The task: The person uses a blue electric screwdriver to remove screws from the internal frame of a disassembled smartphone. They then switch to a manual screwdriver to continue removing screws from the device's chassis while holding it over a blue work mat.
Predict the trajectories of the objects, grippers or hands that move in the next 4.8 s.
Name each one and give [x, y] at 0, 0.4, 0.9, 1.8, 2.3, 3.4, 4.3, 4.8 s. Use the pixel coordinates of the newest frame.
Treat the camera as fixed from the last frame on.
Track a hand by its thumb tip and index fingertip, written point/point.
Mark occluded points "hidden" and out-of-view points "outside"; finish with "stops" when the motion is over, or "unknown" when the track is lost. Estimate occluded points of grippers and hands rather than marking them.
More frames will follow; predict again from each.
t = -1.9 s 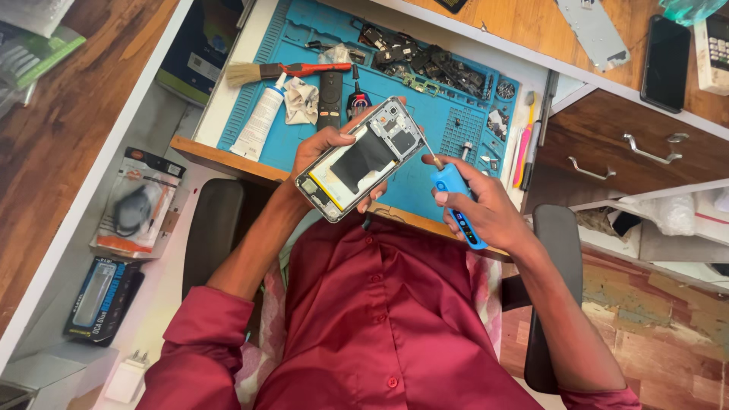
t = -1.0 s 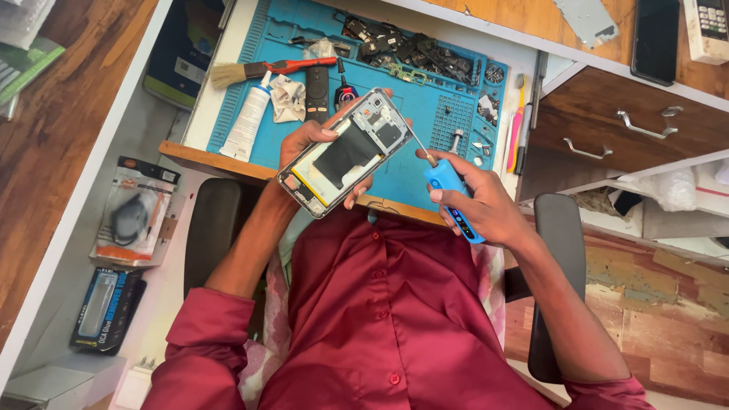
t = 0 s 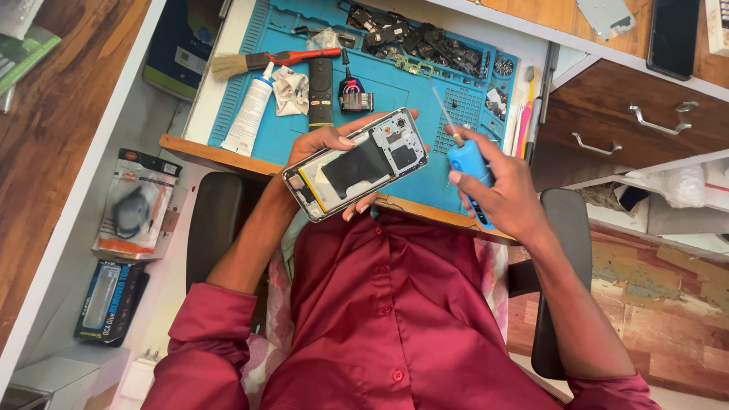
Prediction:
disassembled smartphone: [357, 164] [365, 183] [370, 130] [332, 126] [337, 126] [320, 120] [307, 121] [319, 124]
blue electric screwdriver: [472, 180] [470, 182] [438, 210] [452, 208] [440, 207] [421, 228] stops
left hand: [342, 143]/[410, 112] [359, 114]/[429, 130] [393, 148]/[377, 95] [333, 121]/[353, 108] [336, 117]/[361, 107] [333, 116]/[341, 100] [318, 119]/[309, 75] [330, 125]/[331, 79]
right hand: [451, 175]/[449, 128] [437, 180]/[453, 146] [415, 193]/[424, 169] [460, 232]/[429, 134] [431, 227]/[435, 134] [401, 222]/[386, 169] [401, 226]/[380, 184] [399, 224]/[381, 187]

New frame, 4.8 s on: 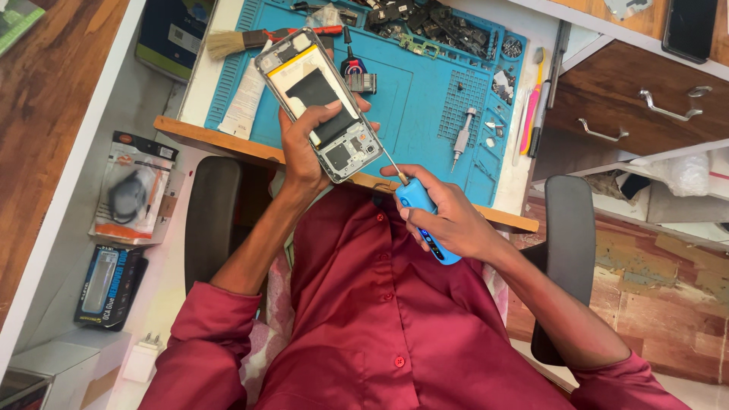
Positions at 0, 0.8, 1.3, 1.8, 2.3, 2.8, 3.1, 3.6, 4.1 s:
disassembled smartphone: [319, 106] [338, 111] [342, 115] [348, 121] [345, 115] [339, 111] [345, 116] [346, 118] [349, 120]
blue electric screwdriver: [425, 218] [445, 213] [443, 212] [435, 209] [420, 213] [416, 215] [422, 211] stops
left hand: [330, 107]/[332, 57] [369, 125]/[364, 78] [368, 122]/[366, 98] [376, 132]/[371, 103] [374, 124]/[370, 99] [368, 116]/[364, 89] [372, 124]/[367, 93] [377, 128]/[374, 100] [378, 130]/[374, 98]
right hand: [402, 211]/[384, 173] [420, 215]/[401, 184] [417, 208]/[399, 181] [414, 204]/[398, 176] [400, 204]/[393, 171] [394, 208]/[393, 170] [402, 202]/[397, 163] stops

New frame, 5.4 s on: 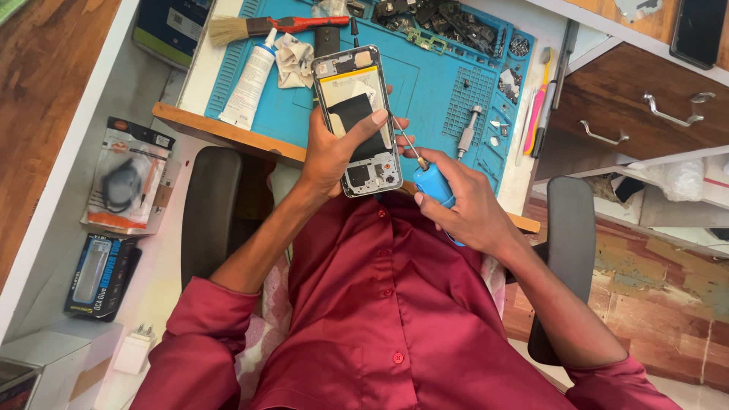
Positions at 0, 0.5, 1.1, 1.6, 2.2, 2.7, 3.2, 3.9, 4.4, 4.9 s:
disassembled smartphone: [357, 121] [362, 127] [348, 134] [357, 141] [358, 142] [353, 140] [347, 133] [345, 134] [350, 142] [359, 144]
blue electric screwdriver: [437, 197] [431, 199] [439, 180] [423, 190] [423, 191] [423, 191] [424, 192] [425, 192] [439, 189] [446, 190]
left hand: [382, 116]/[385, 90] [390, 122]/[390, 97] [357, 109]/[362, 92] [372, 120]/[378, 98] [375, 123]/[378, 100] [370, 119]/[369, 97] [366, 118]/[355, 89] [364, 120]/[351, 88] [371, 124]/[361, 98] [358, 120]/[370, 99]
right hand: [420, 197]/[417, 153] [412, 192]/[411, 155] [423, 181]/[437, 121] [409, 200]/[418, 138] [406, 197]/[409, 146] [409, 202]/[407, 150] [409, 203]/[409, 150] [411, 204]/[412, 148] [421, 197]/[424, 140] [405, 192]/[431, 158]

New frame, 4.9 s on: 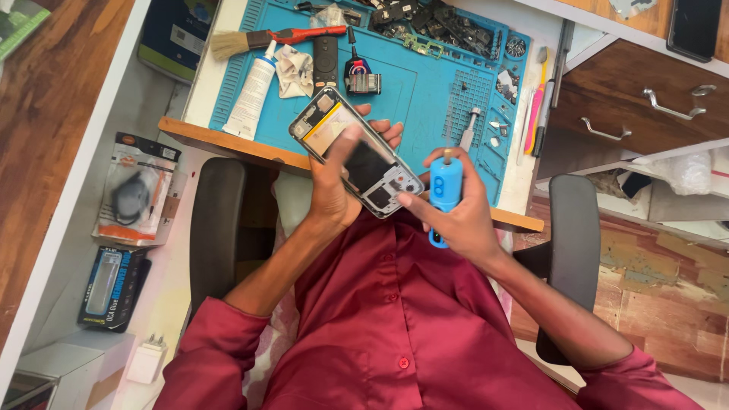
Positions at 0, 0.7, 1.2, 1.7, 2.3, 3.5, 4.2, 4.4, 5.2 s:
disassembled smartphone: [357, 151] [416, 194] [338, 127] [323, 126] [338, 134] [315, 127] [316, 126] [331, 127] [322, 126]
blue electric screwdriver: [444, 194] [529, 146] [400, 253] [385, 266] [389, 261] [388, 261] [397, 267] [405, 255] [390, 272]
left hand: [354, 128]/[366, 107] [414, 165]/[449, 137] [331, 114]/[308, 59] [302, 111]/[288, 63] [315, 121]/[312, 84] [273, 117]/[279, 74] [302, 131]/[290, 72] [333, 136]/[309, 79] [317, 118]/[299, 80]
right hand: [403, 197]/[428, 162] [483, 143]/[516, 120] [378, 252]/[364, 229] [362, 265]/[353, 243] [367, 259]/[358, 238] [369, 262]/[357, 242] [377, 268]/[363, 250] [382, 255]/[369, 235] [370, 270]/[358, 251]

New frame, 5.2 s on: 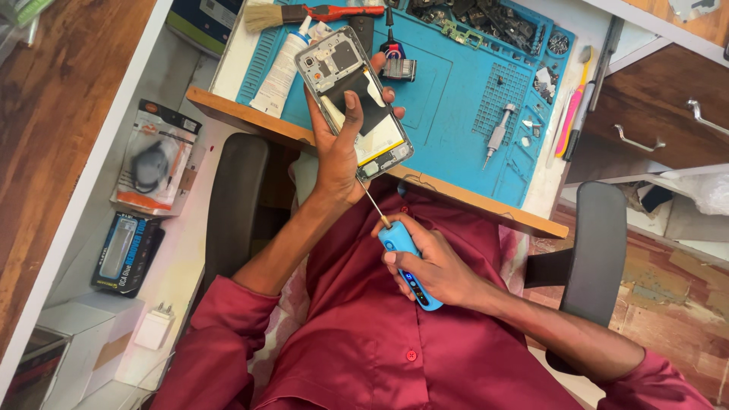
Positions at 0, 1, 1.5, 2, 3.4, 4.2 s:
disassembled smartphone: [354, 105] [369, 97] [363, 100] [349, 93] [320, 100] [315, 104]
left hand: [352, 96]/[336, 54] [381, 119]/[338, 52] [378, 119]/[331, 59] [363, 111]/[313, 54] [356, 112]/[351, 70] [361, 106]/[339, 73]

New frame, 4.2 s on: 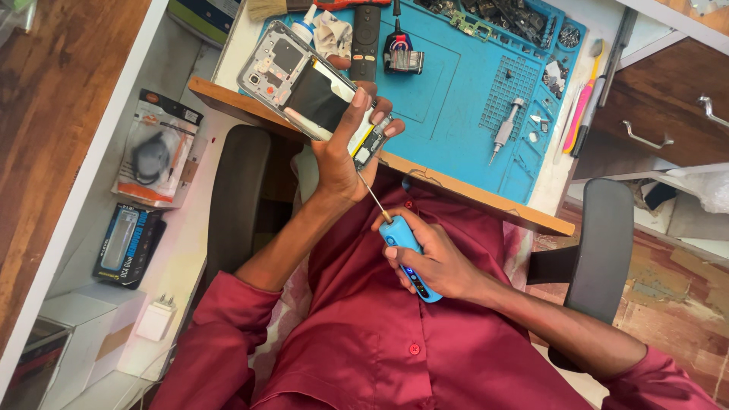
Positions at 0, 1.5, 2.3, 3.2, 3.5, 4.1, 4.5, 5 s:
disassembled smartphone: [316, 97] [316, 95] [314, 101] [335, 143] [331, 143] [337, 146] [347, 159] [333, 153]
blue electric screwdriver: [409, 255] [411, 256] [414, 248] [427, 232] [427, 232] [429, 230] [433, 227] [427, 232]
left hand: [363, 99]/[340, 65] [360, 101]/[340, 66] [356, 99]/[351, 75] [416, 147]/[410, 74] [413, 142]/[418, 93] [417, 139]/[413, 83] [428, 152]/[424, 91] [415, 142]/[410, 87]
right hand: [387, 251]/[376, 231] [393, 252]/[380, 230] [393, 239]/[385, 217] [409, 218]/[408, 196] [409, 217]/[407, 196] [409, 216]/[410, 195] [413, 211]/[414, 188] [407, 217]/[407, 197]

